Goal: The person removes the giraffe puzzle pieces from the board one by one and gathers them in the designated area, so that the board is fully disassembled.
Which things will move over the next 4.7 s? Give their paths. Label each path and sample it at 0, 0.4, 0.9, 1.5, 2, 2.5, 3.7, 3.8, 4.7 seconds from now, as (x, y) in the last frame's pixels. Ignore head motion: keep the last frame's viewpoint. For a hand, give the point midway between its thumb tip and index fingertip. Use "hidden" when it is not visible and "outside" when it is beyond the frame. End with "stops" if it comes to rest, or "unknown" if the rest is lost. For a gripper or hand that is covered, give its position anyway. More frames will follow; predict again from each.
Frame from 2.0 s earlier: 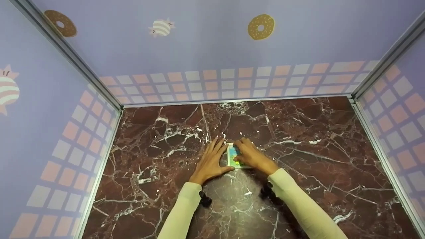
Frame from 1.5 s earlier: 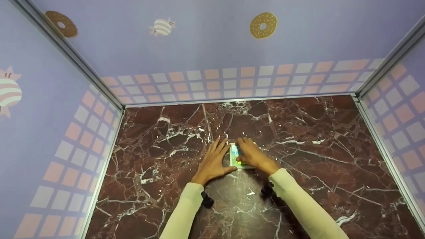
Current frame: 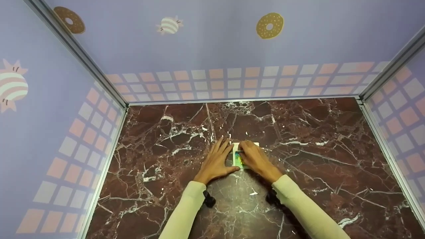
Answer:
blue sky corner puzzle piece with cloud: (238, 151) (238, 153) (238, 153) (239, 150) (240, 150) (248, 139) (270, 146) stops
right hand: (238, 148) (239, 149) (239, 150) (238, 147) (238, 145) (246, 137) (269, 143) (268, 143) (265, 141)

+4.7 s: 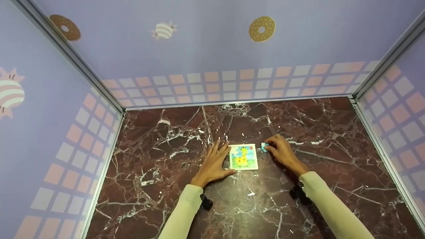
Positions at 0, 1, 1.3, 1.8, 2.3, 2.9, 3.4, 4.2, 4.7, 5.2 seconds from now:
giraffe head puzzle piece: (243, 151) (243, 151) (243, 151) (243, 151) (243, 150) (243, 150) (242, 149) (248, 143) (267, 141) (278, 142)
right hand: (262, 142) (251, 147) (245, 148) (239, 148) (235, 150) (235, 150) (236, 148) (246, 139) (264, 138) (276, 139)

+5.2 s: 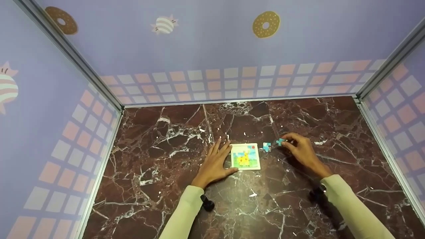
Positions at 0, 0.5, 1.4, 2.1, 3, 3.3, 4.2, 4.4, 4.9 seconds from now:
right hand: (279, 139) (280, 142) (275, 142) (274, 142) (259, 145) (254, 146) (250, 149) stops

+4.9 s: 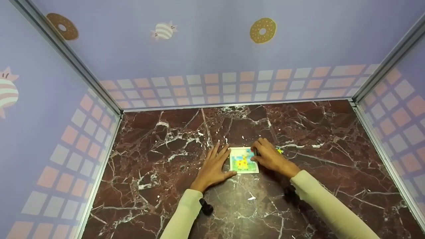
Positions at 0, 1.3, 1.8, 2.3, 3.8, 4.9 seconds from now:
blue corner puzzle piece with red sun: (251, 152) (258, 149) (276, 146) (286, 149) hidden (287, 150)
right hand: (249, 152) (257, 145) (276, 142) (286, 144) (276, 149) (242, 155)

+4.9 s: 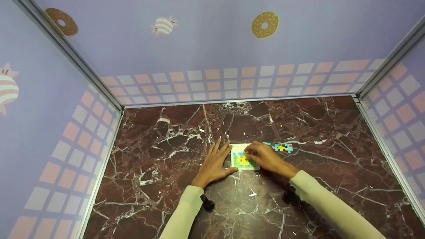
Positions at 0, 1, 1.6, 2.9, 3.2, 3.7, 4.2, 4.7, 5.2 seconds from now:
blue, green and yellow edge puzzle piece: (238, 157) (238, 157) (238, 158) (267, 156) (267, 156) (267, 154) (266, 155) hidden hidden
right hand: (243, 152) (237, 154) (237, 153) (267, 152) (268, 152) (267, 150) (265, 150) (255, 152) (246, 154)

